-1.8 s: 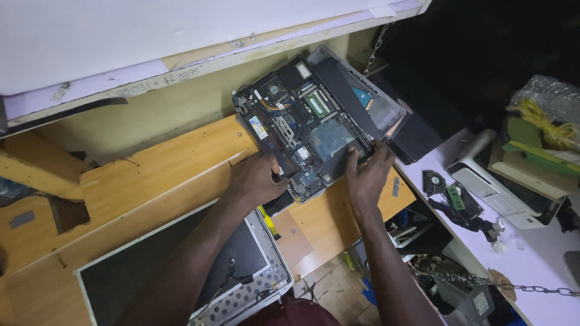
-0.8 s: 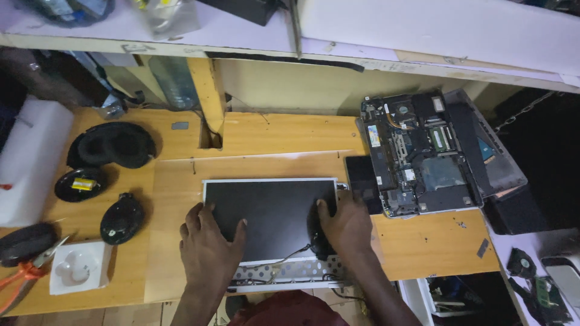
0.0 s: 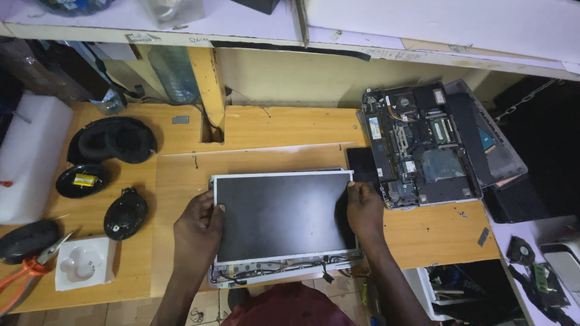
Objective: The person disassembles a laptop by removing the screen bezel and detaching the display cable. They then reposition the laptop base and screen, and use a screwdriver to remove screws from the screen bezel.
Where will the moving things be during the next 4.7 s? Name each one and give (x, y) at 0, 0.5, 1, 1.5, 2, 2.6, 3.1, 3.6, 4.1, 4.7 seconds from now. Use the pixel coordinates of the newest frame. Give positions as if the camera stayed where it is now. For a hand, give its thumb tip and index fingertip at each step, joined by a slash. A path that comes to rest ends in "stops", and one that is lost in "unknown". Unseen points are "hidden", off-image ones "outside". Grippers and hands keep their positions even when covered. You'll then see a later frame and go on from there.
laptop LCD panel: (285, 216) (284, 212) (284, 211) (286, 207) (283, 209) (278, 213) (271, 212) (268, 205) stops
silver laptop lid with cables: (283, 230) (283, 230) (283, 230) (283, 230) (283, 230) (283, 230) (283, 230) (283, 230) (268, 215) (267, 215)
left hand: (220, 207)/(216, 191) (238, 295)/(234, 271) (246, 268)/(231, 270) (272, 239)/(272, 216) (284, 304)/(282, 294) (308, 285)/(290, 233) (297, 276)/(280, 232) (295, 267)/(276, 226) (263, 272)/(216, 233) (244, 273)/(209, 243)
right hand: (354, 184)/(348, 189) (354, 183)/(345, 190) (354, 181)/(350, 199) (354, 181)/(347, 187) (335, 184)/(347, 179) (347, 192)/(352, 182) (365, 214)/(362, 201) (351, 221)/(352, 207) (326, 244)/(335, 215) (327, 241)/(333, 217)

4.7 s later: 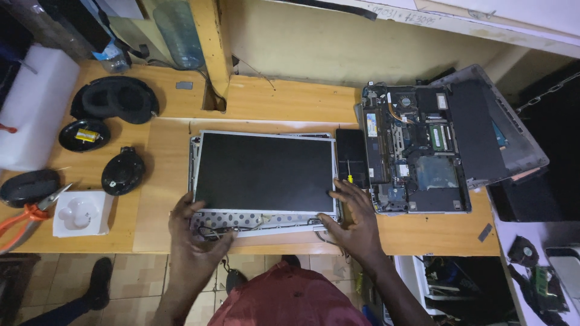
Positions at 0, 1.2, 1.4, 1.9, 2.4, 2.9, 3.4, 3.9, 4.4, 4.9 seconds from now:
black smartphone: (351, 157) (351, 157) (358, 153) (359, 146) (353, 137) (273, 131) (204, 124) (162, 90) (162, 84) (178, 89)
yellow screwdriver: (350, 177) (352, 189) (353, 182) (351, 170) (362, 161) (356, 167) (350, 173) stops
left hand: (234, 237)/(201, 205) (331, 170)/(329, 149) (351, 146)/(337, 128) (350, 134)/(337, 122) (345, 109)/(337, 109) (260, 95)/(254, 98) (188, 102)/(188, 107) (171, 138)/(166, 129) (202, 159)/(199, 147) (258, 180)/(253, 164)
right hand: (321, 217)/(329, 194) (346, 200)/(350, 186) (345, 187)/(350, 172) (351, 181)/(348, 173) (359, 176)/(358, 163) (340, 166)/(343, 152) (204, 155)/(225, 118) (170, 117)/(189, 90) (170, 105)/(181, 78) (256, 159)/(253, 143)

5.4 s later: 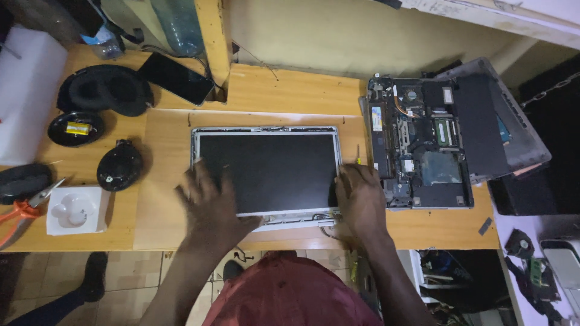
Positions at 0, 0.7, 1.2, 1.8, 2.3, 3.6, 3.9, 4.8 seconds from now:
laptop LCD panel: (267, 174) (270, 173) (270, 173) (270, 176) (270, 178) (260, 179) (251, 163) (251, 163)
silver laptop lid with cables: (267, 179) (269, 180) (269, 178) (270, 178) (270, 179) (260, 181) (257, 161) (257, 161)
left hand: (261, 220)/(225, 171) (201, 221)/(197, 191) (193, 216)/(205, 194) (186, 223)/(196, 196) (230, 200)/(206, 167) (292, 216)/(278, 163) (374, 182)/(370, 157) (406, 129)/(383, 138)
right hand: (338, 179)/(341, 170) (346, 212)/(344, 195) (347, 206)/(343, 196) (347, 206)/(343, 197) (336, 198)/(340, 191) (336, 199)/(340, 179) (382, 178)/(385, 166) (460, 157)/(475, 169)

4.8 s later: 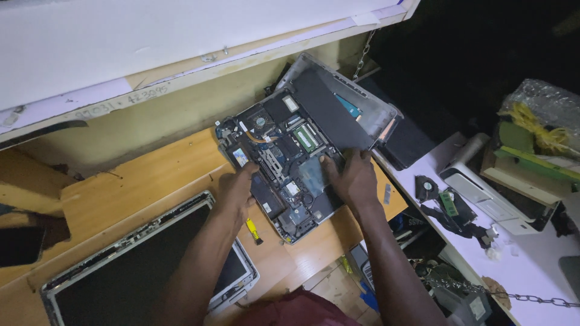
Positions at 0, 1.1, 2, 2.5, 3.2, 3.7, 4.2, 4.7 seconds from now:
open laptop base with exposed motherboard: (283, 165) (294, 146) (320, 110) (325, 112) (325, 111) (332, 111) stops
grey laptop bottom cover: (349, 104) (351, 103) (341, 121) hidden hidden hidden hidden hidden
left hand: (260, 166)/(253, 178) (282, 147)/(272, 158) (311, 111)/(293, 113) (311, 110)/(296, 115) (309, 106)/(300, 115) (337, 86)/(311, 112) (320, 106)/(311, 115) (321, 108)/(308, 111)
right hand: (323, 160)/(346, 159) (341, 137)/(353, 149) (358, 100)/(373, 108) (357, 104)/(367, 111) (404, 114)/(407, 129) (380, 116)/(375, 132) (372, 115)/(371, 127) (384, 118)/(381, 126)

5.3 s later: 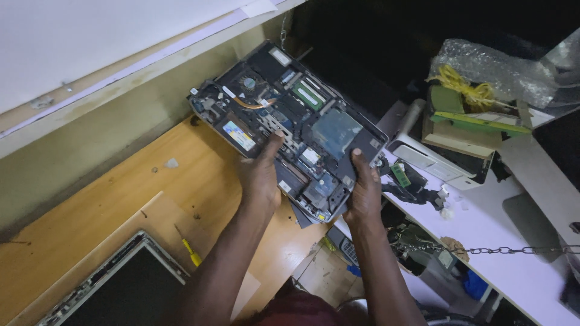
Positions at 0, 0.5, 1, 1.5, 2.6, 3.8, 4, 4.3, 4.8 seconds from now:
open laptop base with exposed motherboard: (290, 131) (360, 124) (361, 98) (351, 90) (343, 68) (339, 80) stops
laptop LCD panel: (131, 294) (131, 294) (131, 294) (131, 294) (131, 294) outside outside outside (112, 315)
silver laptop lid with cables: (130, 290) (130, 290) (130, 290) (130, 290) (130, 290) outside outside outside (113, 319)
left hand: (282, 136)/(264, 134) (348, 126)/(324, 127) (357, 89)/(333, 94) (338, 75)/(319, 89) (360, 108)/(355, 85) outside outside outside outside
right hand: (352, 153)/(349, 154) (415, 150)/(409, 152) (409, 114)/(403, 118) (390, 96)/(382, 103) (370, 111)/(378, 102) (178, 250)/(190, 237) (180, 245)/(192, 243) (205, 226)/(209, 230) (195, 204)/(190, 202)

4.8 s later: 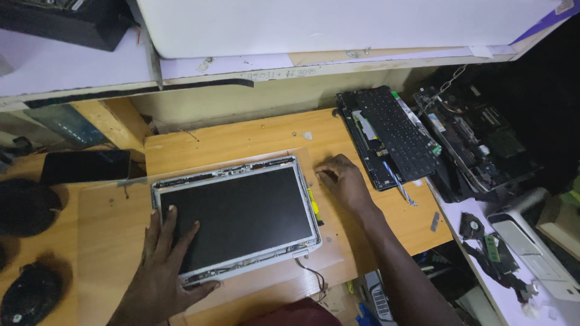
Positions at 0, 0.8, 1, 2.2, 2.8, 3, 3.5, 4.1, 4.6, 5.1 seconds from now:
yellow screwdriver: (314, 201) (314, 201) (314, 201) (317, 205) (342, 233) (343, 234) (344, 245) (343, 248) (339, 244) (336, 243)
left hand: (219, 288)/(196, 224) (322, 175)/(324, 170) (313, 177)/(318, 171) (314, 246)/(310, 240) (306, 242)/(305, 238) (305, 243)/(307, 238) (311, 247)/(310, 243) (316, 246)/(316, 242) (309, 249)/(317, 245) (312, 251)/(313, 244)
right hand: (319, 174)/(315, 169) (324, 173)/(325, 167) (321, 175)/(322, 177) (307, 214)/(315, 211) (343, 232)/(337, 225) (342, 236)/(338, 230) (343, 248)/(338, 240) (337, 250)/(342, 248) (335, 248)/(338, 246) (332, 247)/(334, 244)

